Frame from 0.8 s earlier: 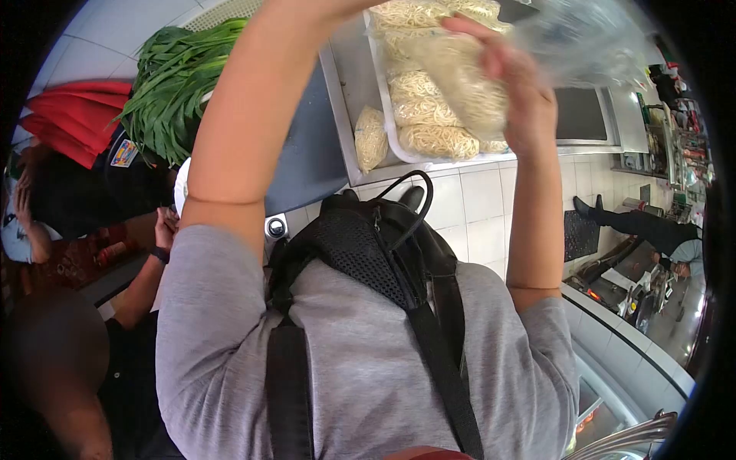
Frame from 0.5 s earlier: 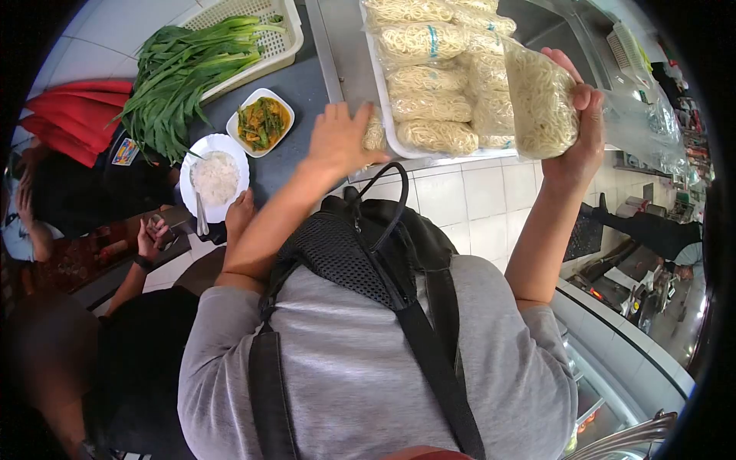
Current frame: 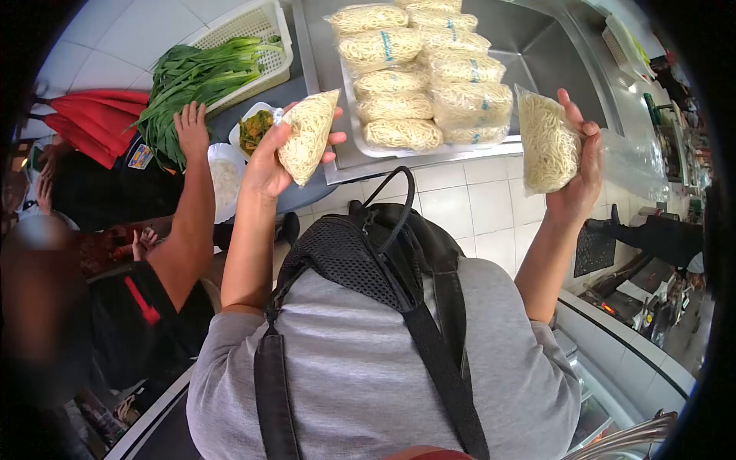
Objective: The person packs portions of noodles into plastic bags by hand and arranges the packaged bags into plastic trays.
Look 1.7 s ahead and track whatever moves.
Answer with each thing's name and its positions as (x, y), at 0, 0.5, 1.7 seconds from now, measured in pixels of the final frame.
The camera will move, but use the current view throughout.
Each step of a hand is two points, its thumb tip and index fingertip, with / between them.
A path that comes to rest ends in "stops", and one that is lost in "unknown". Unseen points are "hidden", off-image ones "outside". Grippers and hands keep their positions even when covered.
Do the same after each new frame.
noodles in a long clear plastic bag: (549, 143) (587, 182) (522, 80)
small knotted bag of noodles: (306, 135) (373, 113) (449, 112)
left hand: (290, 123)/(318, 101) (391, 90)/(390, 69) unknown
right hand: (599, 138)/(583, 133) (630, 184)/(621, 183) (531, 55)/(512, 62)

